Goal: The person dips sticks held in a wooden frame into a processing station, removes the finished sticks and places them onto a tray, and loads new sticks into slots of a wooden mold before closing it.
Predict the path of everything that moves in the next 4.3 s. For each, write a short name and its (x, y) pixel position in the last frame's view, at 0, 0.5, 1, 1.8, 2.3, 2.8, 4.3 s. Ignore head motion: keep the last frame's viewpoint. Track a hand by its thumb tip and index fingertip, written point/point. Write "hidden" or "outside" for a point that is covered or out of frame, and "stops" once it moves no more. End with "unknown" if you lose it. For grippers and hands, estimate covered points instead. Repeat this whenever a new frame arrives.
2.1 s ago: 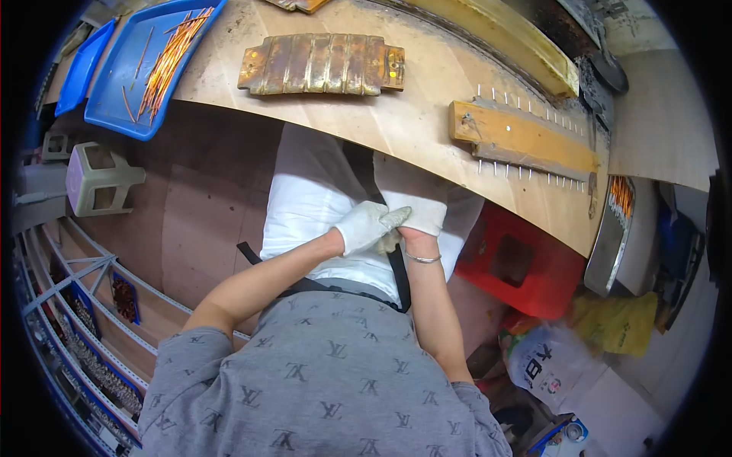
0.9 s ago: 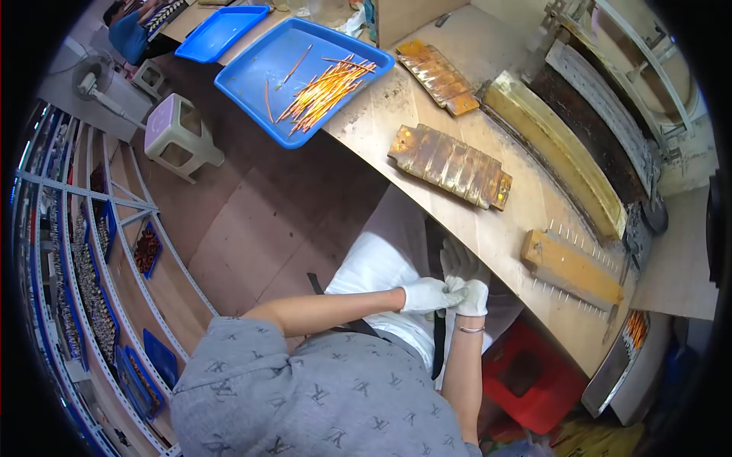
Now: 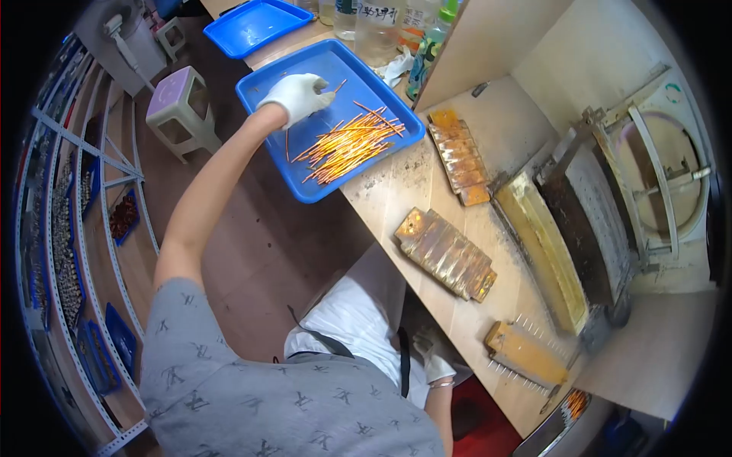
small bundle of orange sticks: hidden hidden (342, 142) (321, 107) (300, 91) (328, 98) (357, 105)
left hand: (333, 98)/(323, 90) (335, 108)/(329, 106) (366, 137)/(339, 128) (331, 97)/(336, 102) (300, 79)/(310, 74) (325, 82)/(343, 78) (342, 77)/(355, 98)
right hand: (431, 331)/(425, 327) (421, 328)/(411, 327) (416, 332)/(405, 332) (408, 344)/(401, 336) (403, 338)/(399, 336) (340, 166)/(347, 171) (351, 81)/(353, 96)

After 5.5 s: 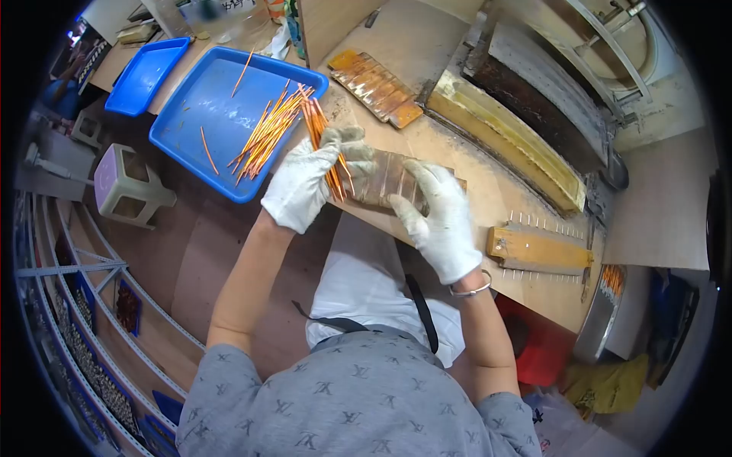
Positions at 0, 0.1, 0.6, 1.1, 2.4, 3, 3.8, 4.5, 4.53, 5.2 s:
grooved wooden mold base: (395, 183) (392, 182) (422, 190) stops
small bundle of orange sticks: (325, 144) (337, 161) (375, 188) (382, 199) (388, 199) (331, 205) (327, 210) (368, 208) (370, 208) (339, 214)
thin orange stick: hidden hidden hidden (405, 212) (414, 193) (390, 187) stops
left hand: (337, 138)/(354, 134) (349, 150)/(368, 156) (389, 202)/(396, 205) (395, 198)/(405, 212) (405, 206)/(407, 224) (344, 207)/(353, 226) (339, 211)/(352, 227) (383, 210)/(394, 225) (387, 211)/(396, 227) (352, 214)/(358, 234)
right hand: (397, 199)/(409, 164) (401, 200)/(414, 163) (405, 199)/(412, 185) (407, 191)/(410, 199) (406, 188)/(414, 205) (389, 162)/(404, 175) (392, 199)/(393, 180) (398, 195)/(399, 204) (396, 195)/(399, 205) (415, 167)/(421, 180)

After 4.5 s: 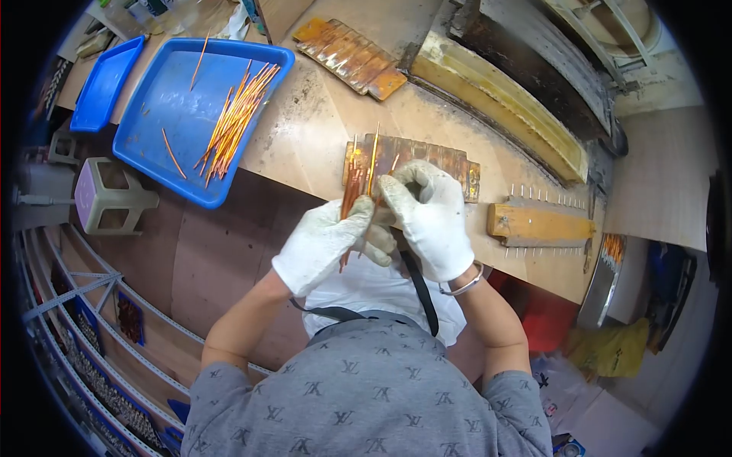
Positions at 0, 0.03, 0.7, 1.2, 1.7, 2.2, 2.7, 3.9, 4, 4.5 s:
small bundle of orange sticks: (351, 201) (354, 201) (320, 209) (307, 211) (312, 213) (318, 216) (326, 222) (378, 219) (376, 213) (334, 226)
thin orange stick: (387, 189) (386, 188) (397, 170) (392, 167) (391, 170) (393, 171) (397, 171) (403, 167) stops
thin orange stick: hidden hidden hidden hidden hidden hidden hidden (408, 206) (408, 207) (418, 173)
left hand: (369, 203)/(383, 216) (374, 204)/(386, 218) (335, 209)/(344, 229) (317, 207)/(331, 227) (326, 219)/(338, 232) (331, 216)/(344, 236) (337, 216)/(350, 236) (396, 224)/(399, 244) (392, 226)/(395, 238) (349, 226)/(357, 244)
right hand: (385, 183)/(388, 193) (384, 184)/(388, 193) (403, 145)/(411, 158) (408, 172)/(409, 161) (400, 216)/(396, 180) (397, 225)/(396, 177) (397, 220)/(398, 181) (400, 203)/(407, 217) (399, 210)/(410, 216) (420, 148)/(432, 161)

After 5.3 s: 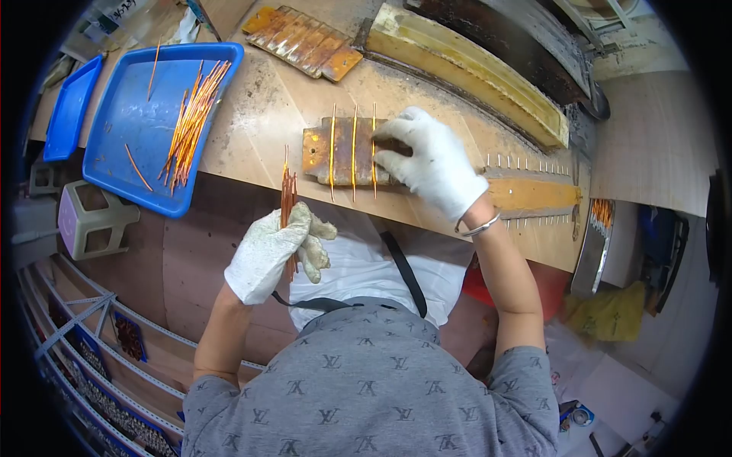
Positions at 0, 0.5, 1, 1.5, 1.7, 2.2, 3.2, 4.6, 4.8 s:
small bundle of orange sticks: (288, 217) (293, 216) (329, 214) (330, 210) (347, 197) (300, 213) (267, 211) (356, 232) (343, 238)
thin orange stick: hidden hidden hidden (366, 205) (374, 185) (402, 149) (391, 154) stops
thin orange stick: hidden hidden hidden hidden hidden hidden hidden (370, 183) (407, 154)
left hand: (300, 210)/(320, 230) (304, 205)/(328, 222) (348, 210)/(366, 221) (354, 199)/(376, 210) (368, 204)/(376, 223) (320, 204)/(336, 234) (279, 198)/(302, 222) (378, 232)/(388, 258) (363, 237)/(370, 263)
right hand: (388, 146)/(388, 128) (393, 112)/(384, 100) (353, 194)/(353, 190) (372, 175)/(378, 187) (368, 183)/(377, 193) (405, 124)/(418, 135) (403, 153)/(399, 134) (378, 166)/(365, 178) (433, 126)/(419, 136)

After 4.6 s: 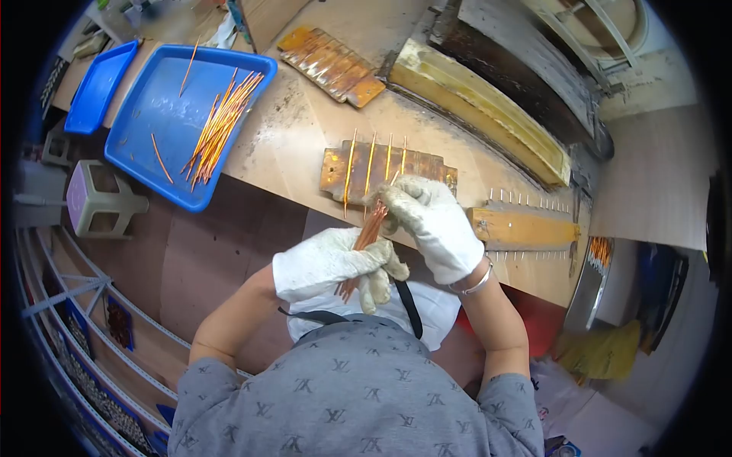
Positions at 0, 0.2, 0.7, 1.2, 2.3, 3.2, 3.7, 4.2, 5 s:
small bundle of orange sticks: (365, 246) (352, 250) (367, 213) (342, 227) (332, 230) (361, 221) (373, 211) (341, 241) (294, 239)
thin orange stick: (382, 203) (416, 181) (406, 201) (423, 183) (415, 181) stops
thin orange stick: hidden hidden hidden hidden hidden (391, 206) (402, 201) (434, 183) (430, 184)
left hand: (385, 247)/(391, 273) (371, 250)/(375, 276) (385, 216)/(394, 234) (358, 230)/(362, 253) (347, 231)/(356, 255) (381, 205)/(399, 227) (386, 217)/(394, 233) (357, 234)/(366, 264) (304, 235)/(320, 238)
right hand: (391, 188)/(378, 199) (442, 157)/(430, 166) (404, 198)/(409, 208) (431, 156)/(445, 169) (420, 228)/(424, 181) (411, 163)/(405, 179) (399, 204)/(409, 215) (437, 166)/(446, 176) (433, 228)/(437, 185)

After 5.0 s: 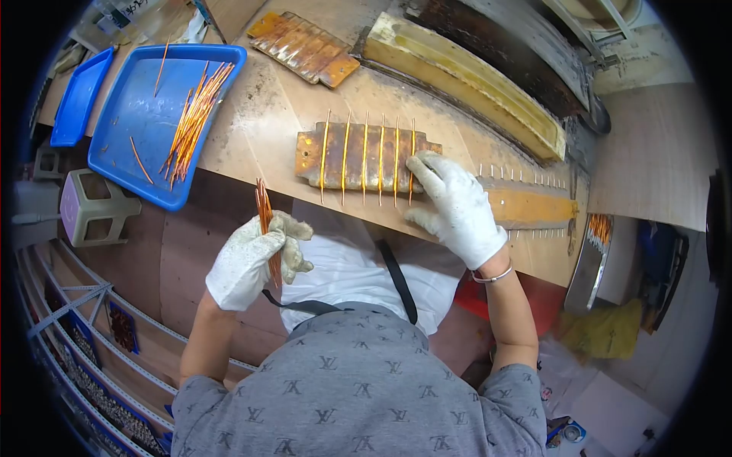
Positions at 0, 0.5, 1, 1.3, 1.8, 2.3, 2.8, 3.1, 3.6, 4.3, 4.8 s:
grooved wooden mold lid: (303, 49) (303, 49) (303, 49) (303, 49) (303, 49) (303, 49) (303, 49) (303, 49) (303, 49) (314, 59) (289, 22)
small bundle of orange sticks: (269, 231) (254, 233) (240, 227) (144, 115) hidden hidden hidden hidden hidden hidden hidden
pile of orange sticks: (196, 120) (196, 120) (196, 120) (196, 120) (196, 120) (196, 120) (196, 120) (189, 126) (163, 114) (172, 137) (172, 137)
thin orange stick: (161, 69) (161, 69) (161, 69) (161, 69) (156, 59) (175, 92) hidden hidden hidden hidden hidden
left hand: (277, 226)/(296, 227) (265, 227)/(283, 227) (248, 221)/(267, 222) (157, 121)/(162, 126) (156, 63)/(146, 72) (163, 92)/(154, 114) (174, 107)/(159, 106) (196, 124)/(183, 105) (170, 116)/(162, 115) (312, 50)/(357, 34) (300, 39)/outside
right hand: (418, 209)/(419, 164) (408, 215)/(407, 164) (398, 213)/(396, 162) (413, 215)/(427, 149) (424, 216)/(436, 159) (438, 208)/(455, 157) (436, 221)/(447, 169) (435, 224)/(450, 175) (465, 218)/(479, 174) (457, 213)/(480, 182) (481, 202)/(499, 171)

